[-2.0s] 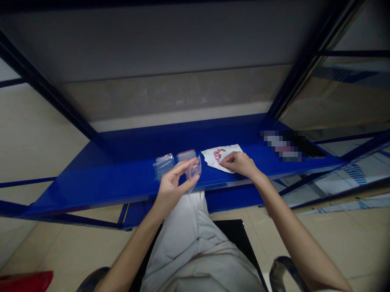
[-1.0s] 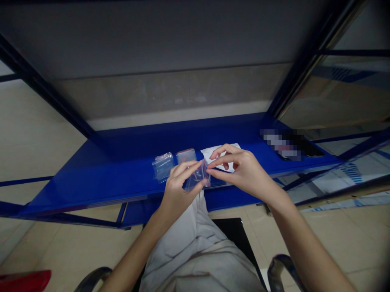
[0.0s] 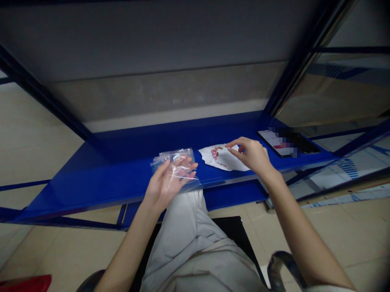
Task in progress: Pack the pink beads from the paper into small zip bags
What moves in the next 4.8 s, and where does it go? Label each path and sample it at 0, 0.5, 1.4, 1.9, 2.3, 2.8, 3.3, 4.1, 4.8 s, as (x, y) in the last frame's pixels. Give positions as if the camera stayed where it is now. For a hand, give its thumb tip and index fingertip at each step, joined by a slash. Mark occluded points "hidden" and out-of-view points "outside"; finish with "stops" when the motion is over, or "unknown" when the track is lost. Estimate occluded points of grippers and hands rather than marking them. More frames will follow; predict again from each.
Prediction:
small clear zip bag: (182, 173) (182, 175) (189, 171) (190, 175) (192, 179) (182, 172) (180, 167) (197, 169) (199, 167)
pink bead: hidden hidden (216, 155) (197, 169) (197, 168) hidden hidden hidden hidden
pink bead: hidden hidden hidden hidden hidden hidden (216, 155) (207, 156) hidden
left hand: (171, 158)/(186, 157) (174, 159)/(188, 161) (193, 177)/(195, 163) (195, 178)/(195, 162) (199, 179)/(199, 163) (174, 159)/(186, 157) (174, 155)/(185, 154) (204, 166)/(206, 156) (207, 170)/(207, 159)
right hand: (228, 150)/(226, 149) (219, 156)/(215, 156) (218, 154)/(218, 154) (201, 171)/(198, 169) (199, 170)/(196, 170) (222, 154)/(217, 154) (218, 157)/(216, 156) (210, 158)/(208, 157) (213, 153)/(207, 157)

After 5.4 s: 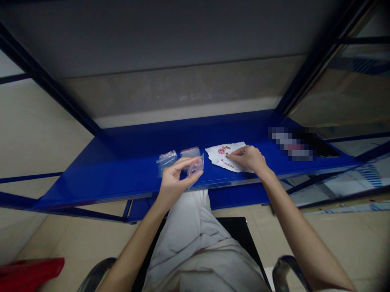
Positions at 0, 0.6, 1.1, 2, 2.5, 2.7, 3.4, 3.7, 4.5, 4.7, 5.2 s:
small clear zip bag: (195, 168) (194, 168) (202, 176) (208, 171) (205, 163) (205, 163) (202, 168) (203, 167) (208, 172) stops
small gold bead: (228, 148) (228, 150) (215, 172) hidden hidden hidden hidden hidden hidden hidden hidden
left hand: (202, 172)/(200, 159) (200, 172)/(200, 160) (204, 178)/(208, 168) (206, 159)/(213, 158) (204, 158)/(202, 155) (204, 157)/(203, 154) (200, 154)/(200, 155) (200, 155)/(199, 156) (204, 157)/(199, 161) (203, 156)/(201, 160) (201, 157)/(205, 165)
right hand: (229, 156)/(233, 156) (230, 153)/(232, 153) (222, 174)/(221, 173) (215, 156)/(212, 145) (212, 151)/(210, 150) (210, 152)/(209, 151) (207, 156)/(206, 155) (206, 155)/(205, 155) (205, 155)/(205, 160) (205, 154)/(206, 161) (204, 155)/(209, 162)

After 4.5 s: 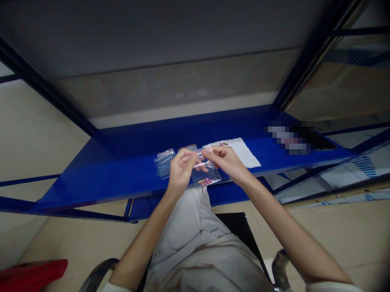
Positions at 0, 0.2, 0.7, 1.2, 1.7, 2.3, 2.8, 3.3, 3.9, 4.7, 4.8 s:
small clear zip bag: (205, 169) (206, 167) (205, 167) (203, 167) (200, 169) (200, 170) (199, 171) (199, 173) (190, 163) (189, 157) (188, 157)
left hand: (200, 153)/(196, 158) (199, 153)/(198, 156) (198, 154)/(202, 162) (195, 154)/(201, 165) (193, 155)/(200, 165) (195, 156)/(197, 169) (195, 158)/(199, 171) (196, 162)/(199, 171) (182, 145)/(186, 155) (183, 155)/(177, 148) (174, 154)/(169, 150)
right hand: (201, 152)/(201, 157) (201, 151)/(203, 158) (201, 151)/(206, 159) (199, 153)/(202, 158) (195, 157)/(203, 163) (197, 153)/(205, 163) (200, 152)/(208, 164) (196, 159)/(207, 166) (188, 149)/(195, 152) (189, 146)/(190, 139) (191, 144)/(193, 136)

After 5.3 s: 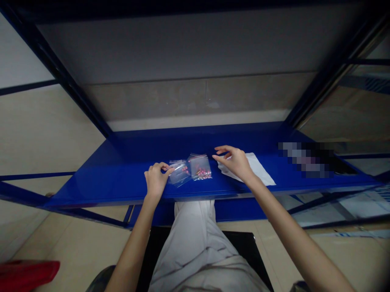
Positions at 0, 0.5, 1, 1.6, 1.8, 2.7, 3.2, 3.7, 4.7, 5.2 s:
small clear zip bag: (200, 167) (200, 167) (201, 164) (200, 164) (201, 163) (198, 179) (198, 179) (194, 183) (195, 178) (202, 165)
small clear zip bag: (178, 172) (177, 170) (171, 165) (173, 167) (184, 173) (189, 167) (176, 176) (185, 187) (186, 186) (184, 174)
bunch of filled zip bags: hidden (199, 168) (201, 165) (199, 165) (200, 164) (201, 158) (200, 165) (196, 162) hidden hidden
left hand: (173, 167)/(169, 169) (169, 166)/(172, 164) (168, 161)/(168, 159) (172, 161)/(172, 161) (184, 165)/(183, 164) (191, 161)/(191, 160) (174, 169)/(176, 169) (184, 179)/(185, 181) (186, 177)/(187, 179) (181, 166)/(182, 167)
right hand: (214, 156)/(215, 150) (195, 162)/(199, 156) (202, 150)/(201, 150) (202, 152)/(201, 152) (201, 150)/(200, 150) (214, 138)/(204, 150) (199, 160)/(198, 156) (196, 171)/(196, 169) (192, 167)/(190, 161) (198, 157)/(197, 149)

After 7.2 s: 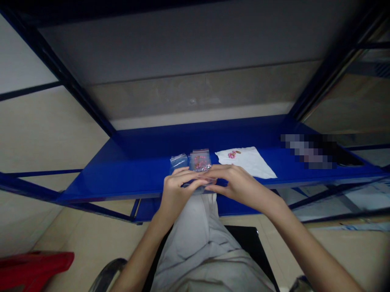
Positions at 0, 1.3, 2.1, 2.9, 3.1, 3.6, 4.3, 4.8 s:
small clear zip bag: (200, 185) (194, 178) (209, 176) (209, 176) (209, 176) (212, 177) (207, 172) (207, 172)
pink bead: hidden (233, 161) (229, 159) (218, 169) (218, 170) hidden hidden hidden
left hand: (205, 179)/(208, 181) (204, 178)/(200, 177) (214, 178)/(211, 178) (210, 175)/(212, 174) (209, 175)/(211, 174) (209, 174)/(212, 174) (209, 173)/(213, 170) (211, 173)/(215, 167)
right hand: (207, 190)/(199, 181) (236, 164)/(233, 164) (232, 162)/(231, 161) (222, 171)/(219, 170) (222, 172)/(219, 171) (221, 174)/(220, 174) (212, 172)/(212, 173) (215, 171)/(207, 176)

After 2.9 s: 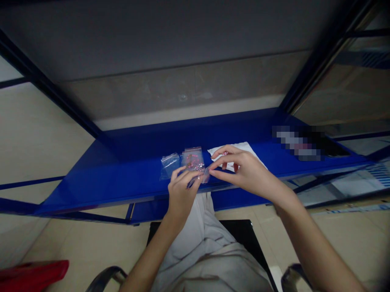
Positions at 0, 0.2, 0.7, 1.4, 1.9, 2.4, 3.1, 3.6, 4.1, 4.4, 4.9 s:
small clear zip bag: (200, 177) (201, 177) (203, 178) (199, 173) (198, 173) (194, 178) (193, 180) (195, 181) (198, 175) (197, 177) (200, 181)
pink bead: (209, 170) (210, 171) hidden hidden hidden (196, 185) hidden hidden hidden hidden hidden
pink bead: hidden hidden hidden hidden hidden hidden (224, 151) (227, 152) (203, 173) stops
left hand: (202, 175)/(204, 175) (201, 175)/(203, 175) (201, 175)/(204, 174) (201, 174)/(205, 170) (203, 174)/(206, 168) (198, 169)/(198, 171) (197, 169)/(195, 172) (200, 173)/(192, 179) (201, 175)/(201, 174) (201, 176)/(201, 176) (203, 176)/(204, 181)
right hand: (213, 172)/(210, 170) (213, 173)/(211, 171) (213, 175)/(212, 174) (204, 172)/(203, 174) (206, 173)/(199, 177) (226, 153)/(222, 154) (229, 153)/(226, 153) (228, 153)/(228, 154) (208, 175)/(205, 173) (209, 171)/(208, 170) (209, 175)/(209, 175)

